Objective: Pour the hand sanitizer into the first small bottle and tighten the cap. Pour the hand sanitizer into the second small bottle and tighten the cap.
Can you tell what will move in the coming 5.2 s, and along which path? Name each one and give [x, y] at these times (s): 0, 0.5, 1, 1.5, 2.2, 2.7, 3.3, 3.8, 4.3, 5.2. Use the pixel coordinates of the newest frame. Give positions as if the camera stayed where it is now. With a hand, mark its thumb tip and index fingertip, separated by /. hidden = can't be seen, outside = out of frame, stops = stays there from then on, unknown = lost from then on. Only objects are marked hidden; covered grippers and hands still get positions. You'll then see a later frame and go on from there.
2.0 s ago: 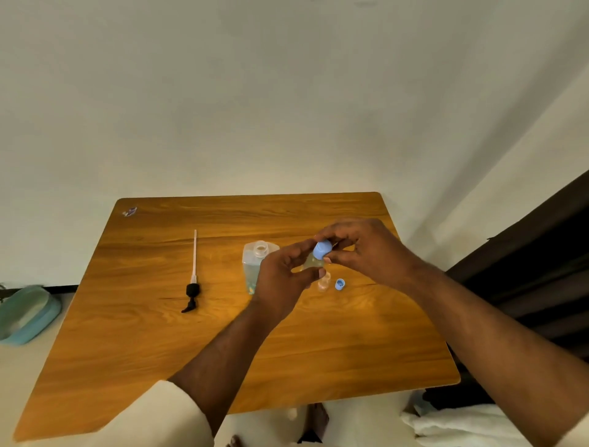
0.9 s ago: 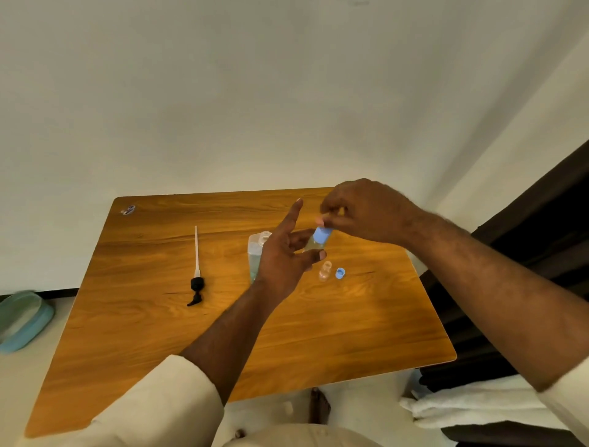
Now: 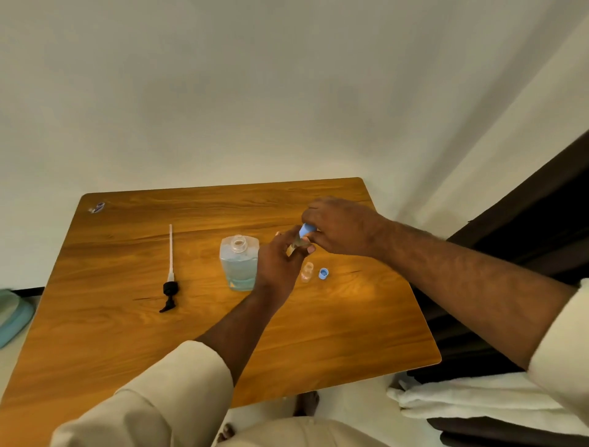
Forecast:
large clear sanitizer bottle: [240, 263] [240, 263] [240, 263] [240, 263] [236, 260] [239, 198] [246, 164] [257, 146] [261, 135] [259, 116]
small clear bottle: [300, 241] [327, 244] [329, 244] [321, 246] [306, 249] stops
small clear bottle: [307, 272] [307, 272] [307, 272] [287, 262] [183, 258] [194, 225] [192, 209] [204, 202] [200, 199] [207, 195]
small blue cap: [306, 229] [331, 234] [331, 236] [324, 237] [310, 240] stops
left hand: [312, 245]/[308, 227] [315, 267]/[301, 238] [313, 278]/[302, 253] [296, 266]/[290, 256] [191, 256]/[186, 236] [200, 221]/[205, 204] [206, 197]/[211, 170] [217, 193]/[222, 166] [219, 187]/[218, 157] [220, 182]/[223, 156]
right hand: [303, 231]/[305, 224] [327, 240]/[327, 237] [327, 245]/[327, 239] [305, 248]/[300, 228] [212, 268]/[229, 232] [210, 217]/[218, 176] [223, 193]/[219, 146] [231, 181]/[225, 138] [238, 178]/[228, 136] [240, 163]/[221, 117]

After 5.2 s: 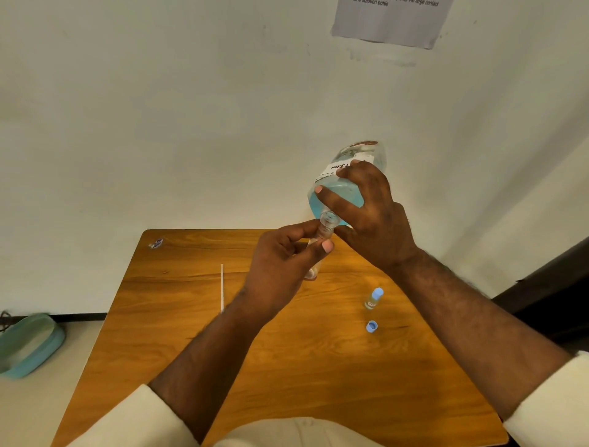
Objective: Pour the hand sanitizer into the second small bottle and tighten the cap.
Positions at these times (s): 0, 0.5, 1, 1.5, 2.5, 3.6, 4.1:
large clear sanitizer bottle: [346, 180] [345, 176] [343, 171] [345, 170] [345, 167] stops
left hand: [330, 241]/[334, 218] [327, 239]/[329, 216] [326, 235]/[327, 211] [328, 234]/[330, 209] [329, 234]/[330, 209] stops
right hand: [329, 220]/[326, 183] [332, 214]/[326, 182] [332, 208]/[324, 176] [335, 205]/[327, 175] [335, 204]/[326, 172] [332, 202]/[322, 171] [331, 201]/[323, 170]

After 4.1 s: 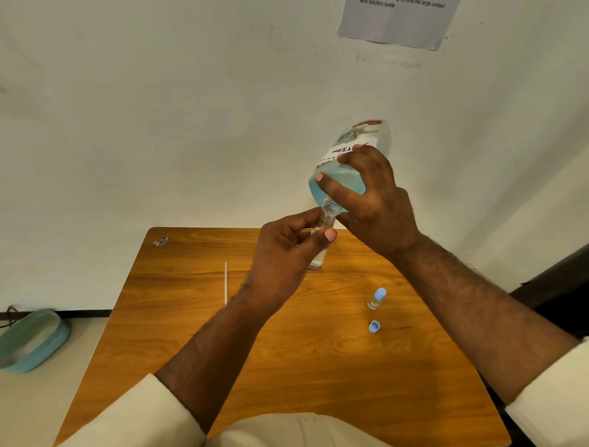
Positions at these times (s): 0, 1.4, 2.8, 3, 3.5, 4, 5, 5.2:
large clear sanitizer bottle: [348, 163] [351, 168] [309, 291] [312, 297] [306, 294] stops
small clear bottle: [321, 243] [323, 245] [310, 289] [319, 288] [355, 287] [365, 283] [408, 265] [414, 265]
small blue cap: [375, 326] [375, 326] [375, 326] [375, 326] [375, 326] [370, 317] [420, 249] [424, 247]
left hand: [330, 229]/[331, 206] [333, 234]/[333, 206] [322, 293]/[314, 280] [328, 294]/[321, 280] [364, 296]/[356, 279] [376, 294]/[365, 276] [423, 275]/[411, 249] [426, 271]/[425, 245]
right hand: [336, 200]/[328, 169] [338, 205]/[331, 172] [295, 298]/[296, 273] [297, 299]/[297, 277] [378, 317]/[365, 307] [370, 320]/[364, 314] [416, 254]/[411, 243] [418, 253]/[415, 243]

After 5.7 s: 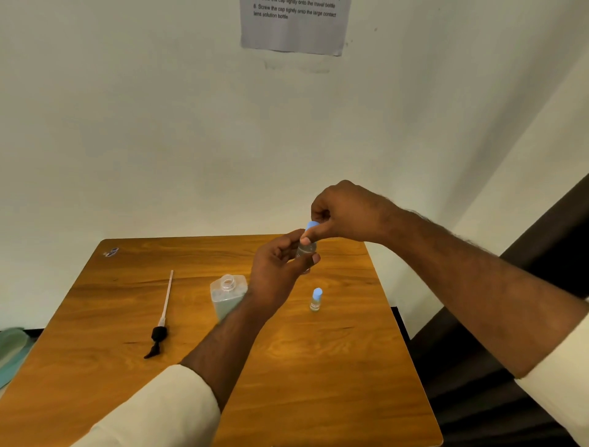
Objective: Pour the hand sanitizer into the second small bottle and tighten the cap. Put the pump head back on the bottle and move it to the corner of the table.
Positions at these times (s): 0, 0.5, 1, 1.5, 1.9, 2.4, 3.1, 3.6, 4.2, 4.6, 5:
black pump head with tube: [161, 323] [161, 323] [161, 323] [161, 323] [161, 323] [161, 323] [161, 323] [161, 323] [161, 323] [161, 323] [153, 274]
small clear bottle: [306, 251] [301, 250] [294, 246] [292, 244] [304, 252] [318, 290] [327, 314] [321, 312] [312, 309] stops
small blue cap: [312, 227] [305, 237] [298, 227] [295, 225] [306, 233] [323, 274] [330, 305] [328, 305] stops
left hand: [315, 257]/[311, 231] [311, 256]/[305, 235] [305, 251]/[299, 226] [302, 250]/[301, 225] [309, 263]/[311, 244] [327, 300]/[325, 287] [302, 324]/[298, 307] [277, 331]/[276, 317] [150, 349]/[153, 336] [122, 338]/[126, 324] [125, 305]/[129, 291]
right hand: [300, 235]/[314, 224] [286, 222]/[318, 224] [289, 203]/[308, 214] [291, 229]/[299, 223] [295, 238]/[307, 232] [314, 270]/[330, 278] [327, 307]/[328, 302] [299, 300]/[300, 286] [175, 330]/[173, 321] [161, 342]/[149, 337] [150, 275]/[142, 262]

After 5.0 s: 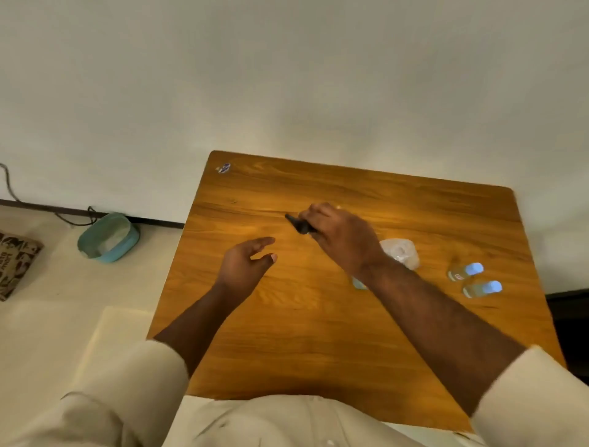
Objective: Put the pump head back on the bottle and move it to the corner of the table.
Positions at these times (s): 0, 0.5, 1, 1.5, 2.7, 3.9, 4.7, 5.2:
black pump head with tube: [303, 225] [489, 193] [456, 214] [402, 236] [398, 249] [404, 254] [410, 254] [419, 254]
left hand: [273, 255]/[273, 237] [389, 258]/[383, 229] [388, 268]/[376, 237] [385, 267]/[371, 235] [387, 268]/[373, 234] [387, 267]/[372, 233] [390, 268]/[371, 233] [389, 270]/[367, 234]
right hand: [312, 231]/[300, 213] [497, 198]/[500, 165] [458, 223]/[463, 191] [401, 251]/[392, 226] [404, 264]/[394, 237] [400, 260]/[394, 231] [390, 257]/[390, 243] [387, 261]/[395, 249]

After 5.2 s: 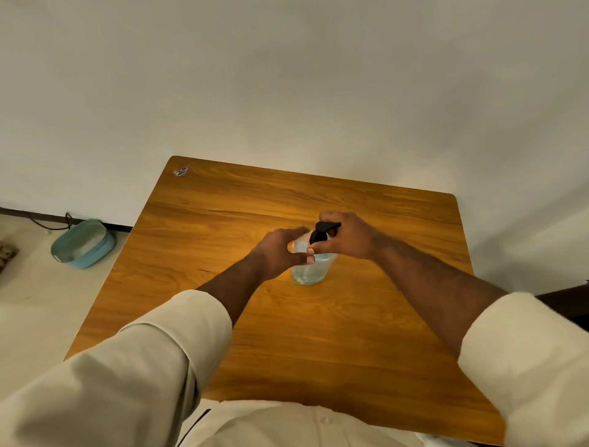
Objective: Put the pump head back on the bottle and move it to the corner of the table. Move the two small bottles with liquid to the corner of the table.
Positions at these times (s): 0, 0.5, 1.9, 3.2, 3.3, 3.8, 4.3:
large clear sanitizer bottle: [314, 260] [309, 258] [189, 148] [202, 155] [202, 155] [202, 155] hidden
black pump head with tube: [320, 235] [322, 235] [145, 106] [218, 125] hidden hidden hidden
small clear bottle: [389, 273] [389, 273] [389, 273] [389, 273] [389, 273] [400, 267] [423, 201]
small clear bottle: [399, 286] [399, 286] [399, 286] [399, 286] [399, 286] [404, 290] [446, 205]
small blue cap: [405, 264] [405, 264] [405, 264] [405, 264] [405, 264] [416, 256] [439, 190]
small blue cap: hidden hidden hidden [417, 283] [417, 283] [416, 279] [465, 194]
left hand: [314, 258]/[302, 226] [310, 257]/[302, 226] [170, 193]/[174, 170] [383, 284]/[385, 254] [383, 285]/[386, 255] [407, 273]/[416, 263] [439, 204]/[432, 191]
right hand: [307, 247]/[317, 237] [301, 233]/[316, 243] [167, 141]/[183, 118] [424, 306]/[423, 279] [411, 306]/[416, 279] [410, 290]/[412, 279] [451, 207]/[455, 201]

